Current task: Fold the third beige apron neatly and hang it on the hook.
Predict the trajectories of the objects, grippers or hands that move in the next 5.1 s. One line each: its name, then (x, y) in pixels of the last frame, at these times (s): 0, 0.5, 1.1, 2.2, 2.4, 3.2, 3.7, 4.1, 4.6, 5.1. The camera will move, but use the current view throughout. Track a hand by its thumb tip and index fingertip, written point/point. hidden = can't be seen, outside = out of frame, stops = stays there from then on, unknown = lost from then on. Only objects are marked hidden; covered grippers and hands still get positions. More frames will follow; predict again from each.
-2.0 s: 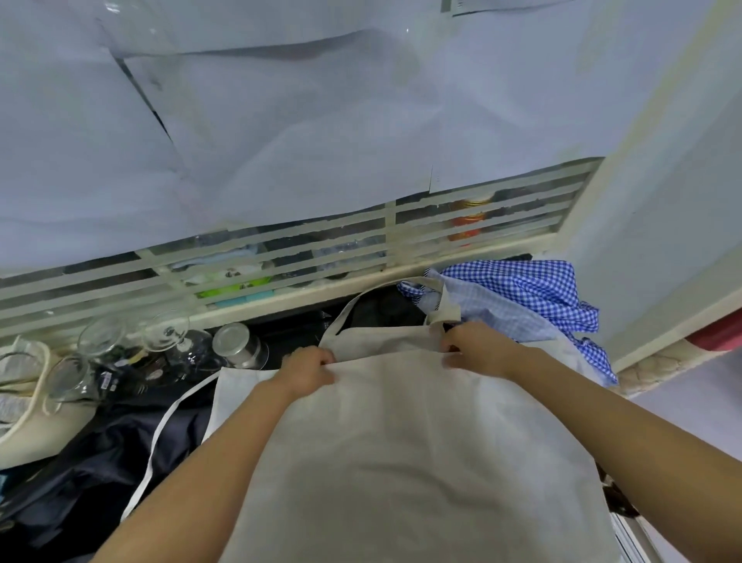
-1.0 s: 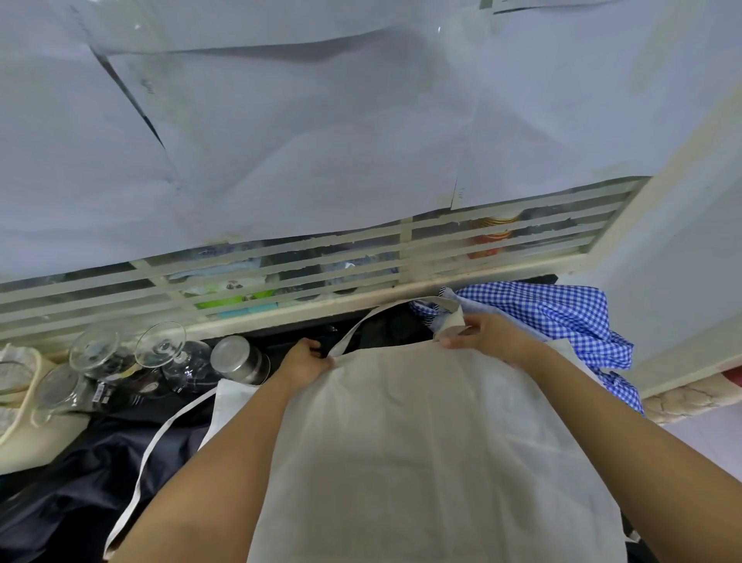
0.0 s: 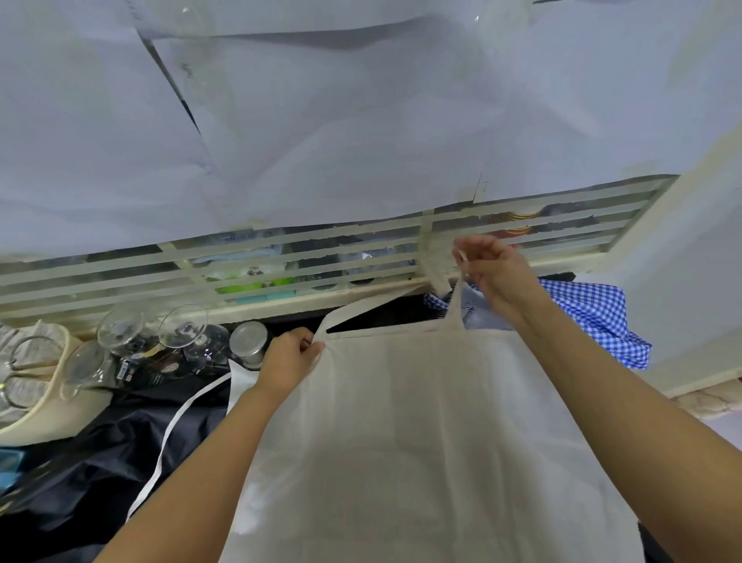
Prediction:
beige apron with utensil print: (412, 447) (413, 452) (405, 430) (402, 444) (396, 448) (391, 449) (414, 458) (344, 528) (322, 499) (317, 499)
left hand: (320, 344)/(311, 352) (320, 343)/(306, 354) (310, 333)/(300, 351) (415, 501)/(410, 454) (430, 517)/(407, 451) (443, 502)/(416, 464) (460, 542)/(427, 477) (367, 562)/(347, 494) (241, 514)/(242, 540) (235, 510)/(235, 513)
right hand: (464, 273)/(460, 248) (467, 350)/(468, 334) (458, 299)/(462, 303) (468, 443)/(458, 433) (501, 497)/(498, 492) (576, 516)/(583, 512) (657, 543)/(651, 506) outside/(418, 536) outside/(280, 549) outside/(347, 511)

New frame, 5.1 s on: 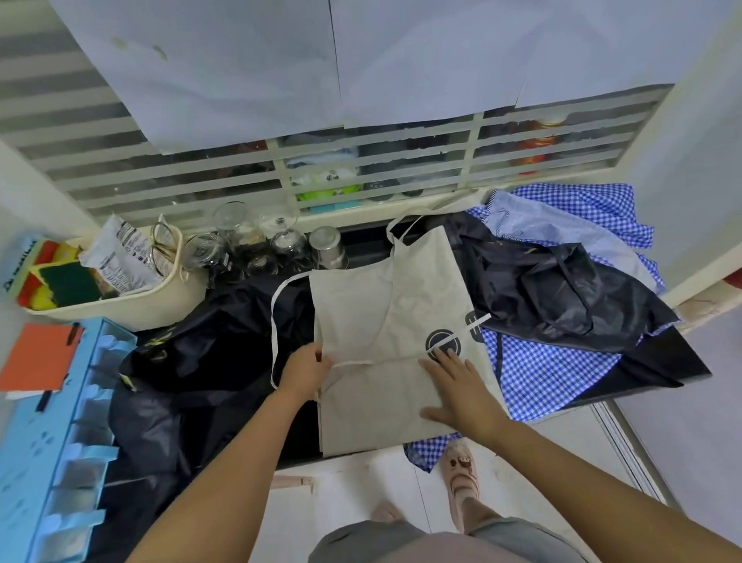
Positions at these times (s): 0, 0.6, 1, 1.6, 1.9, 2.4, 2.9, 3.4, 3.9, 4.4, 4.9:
beige apron with utensil print: (398, 346) (395, 343) (401, 343) (399, 340) (427, 340) (426, 345) (429, 346) (425, 348) (423, 335) (427, 333) (429, 337)
left hand: (330, 359)/(330, 363) (345, 343)/(328, 329) (331, 318)/(330, 333) (280, 341)/(274, 315) (368, 388)/(381, 353) (341, 356)/(325, 320) (270, 344)/(224, 333) (334, 384)/(361, 348) (328, 411)/(377, 367) (361, 395)/(364, 348) (352, 386)/(363, 352)
right hand: (418, 409)/(422, 353) (437, 386)/(439, 352) (447, 363)/(447, 358) (456, 320)/(476, 325) (488, 313)/(506, 323) (539, 368)/(507, 367) (537, 385)/(504, 354) (534, 393)/(474, 371) (499, 343)/(472, 335) (489, 312)/(474, 322) (485, 336)/(461, 306)

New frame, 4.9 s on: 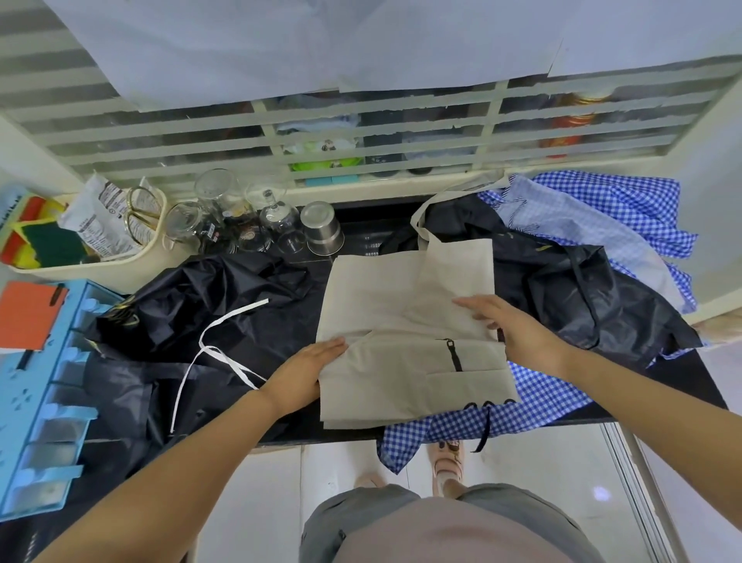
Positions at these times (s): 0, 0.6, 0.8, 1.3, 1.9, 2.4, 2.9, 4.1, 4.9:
beige apron with utensil print: (414, 334) (413, 305) (419, 300) (421, 313) (417, 311) (385, 351) stops
left hand: (329, 375)/(345, 341) (320, 323)/(328, 326) (321, 272)/(349, 301) (343, 318)/(344, 319) (332, 310)/(330, 323) (415, 359)/(376, 314) stops
right hand: (474, 342)/(451, 307) (485, 297)/(477, 319) (494, 296)/(485, 322) (498, 316)/(510, 339) (475, 303)/(477, 311) (441, 383)/(451, 387) (422, 310)/(429, 305) (550, 204)/(548, 202) (534, 191)/(536, 193)

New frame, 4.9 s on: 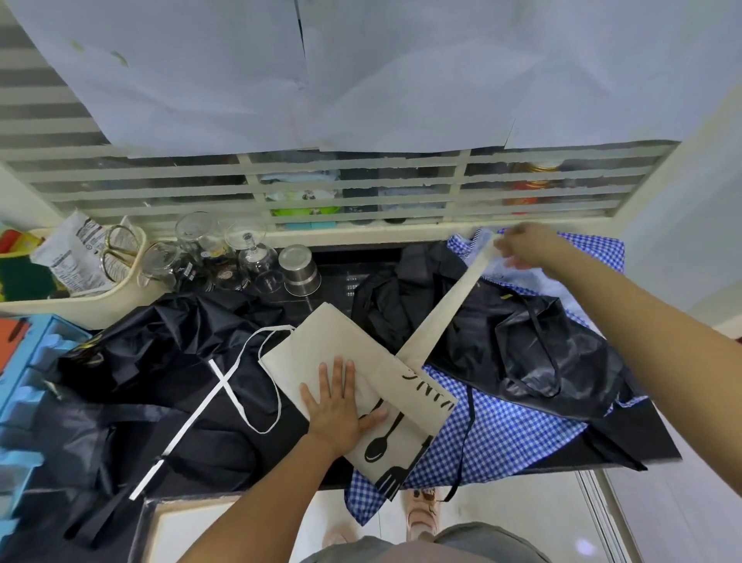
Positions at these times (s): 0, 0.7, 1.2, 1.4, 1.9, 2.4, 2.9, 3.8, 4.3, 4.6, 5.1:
beige apron with utensil print: (357, 392) (355, 390) (357, 379) (353, 370) (352, 362) (351, 372) (351, 375) (346, 371) (346, 399) (347, 392) (349, 392)
left hand: (386, 407)/(347, 359) (345, 462)/(348, 405) (343, 428)/(353, 405) (330, 401)/(338, 395) (326, 392)/(337, 389) (320, 395)/(328, 397) (316, 391)/(298, 382) (346, 426)/(329, 371) (311, 420)/(300, 436) (302, 399)/(304, 405) (348, 421)/(344, 372)
right hand: (495, 245)/(498, 246) (446, 419)/(408, 402) (408, 414)/(404, 404) (409, 398)/(378, 371) (378, 334)/(375, 342) (381, 360)/(376, 366) (372, 339)/(390, 362) (382, 399)/(349, 373) (376, 397)/(395, 400) (374, 376)/(396, 376) (374, 380)/(390, 373)

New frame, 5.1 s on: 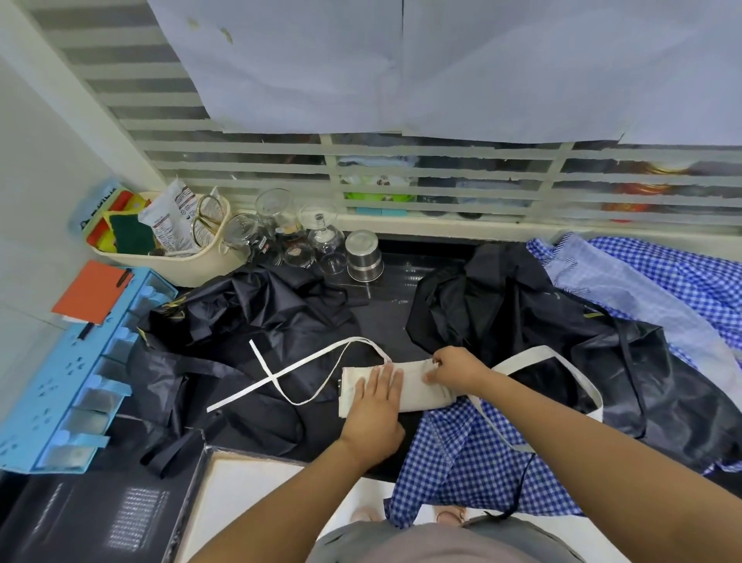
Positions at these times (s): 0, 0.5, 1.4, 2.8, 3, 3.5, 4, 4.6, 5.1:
beige apron with utensil print: (398, 387) (404, 321) (512, 212) (508, 256) (492, 250) (488, 246) (476, 237) (458, 214) (452, 212)
left hand: (392, 416)/(394, 366) (407, 319)/(413, 321) (500, 250)/(520, 227) (488, 237)/(504, 260) (474, 240)/(489, 254) (469, 216)/(488, 244) (470, 205)/(478, 210) (452, 194)/(453, 191) (447, 193)/(452, 190)
right hand: (425, 380)/(442, 376) (459, 317)/(451, 266) (504, 236)/(508, 241) (501, 254)/(493, 221) (497, 253)/(488, 212) (495, 252)/(506, 206) (497, 233)/(486, 205) (497, 220)/(511, 222) (476, 240)/(478, 255)

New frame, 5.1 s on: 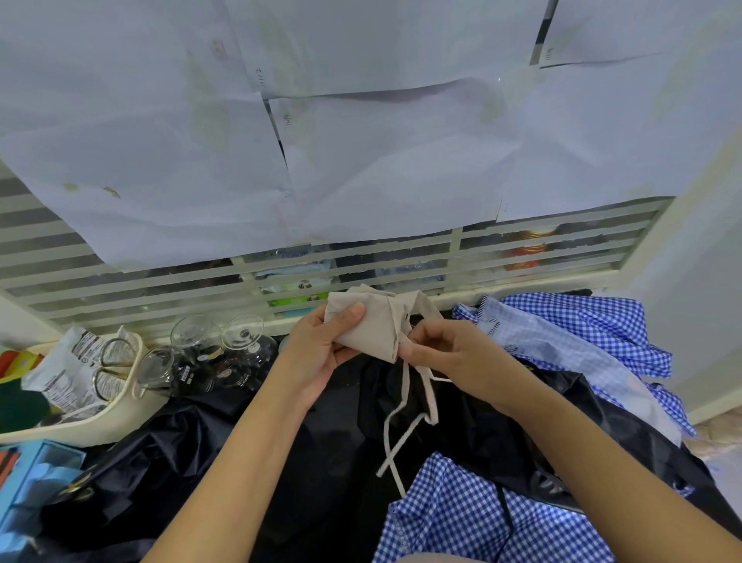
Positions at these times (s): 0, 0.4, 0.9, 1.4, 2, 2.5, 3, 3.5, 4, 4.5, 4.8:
beige apron with utensil print: (369, 324) (390, 323) (404, 345) (391, 346) (360, 336) (382, 386) (405, 401) (410, 419) (406, 431) (405, 417) (390, 404)
left hand: (359, 307)/(365, 298) (379, 319)/(400, 322) (397, 345)/(418, 349) (388, 333)/(397, 331) (359, 320)/(345, 315) (401, 373)/(387, 362) (408, 369)/(413, 380) (412, 412)/(426, 390) (415, 418)/(421, 394) (399, 369)/(397, 368) (373, 366)/(383, 370)
right hand: (396, 349)/(402, 362) (404, 341)/(395, 348) (409, 364)/(409, 348) (408, 352)/(422, 353) (407, 356)/(404, 374) (405, 362)/(378, 340) (398, 334)/(384, 341) (394, 333)/(391, 355) (392, 326)/(400, 350) (380, 324)/(387, 324) (399, 345)/(401, 357)

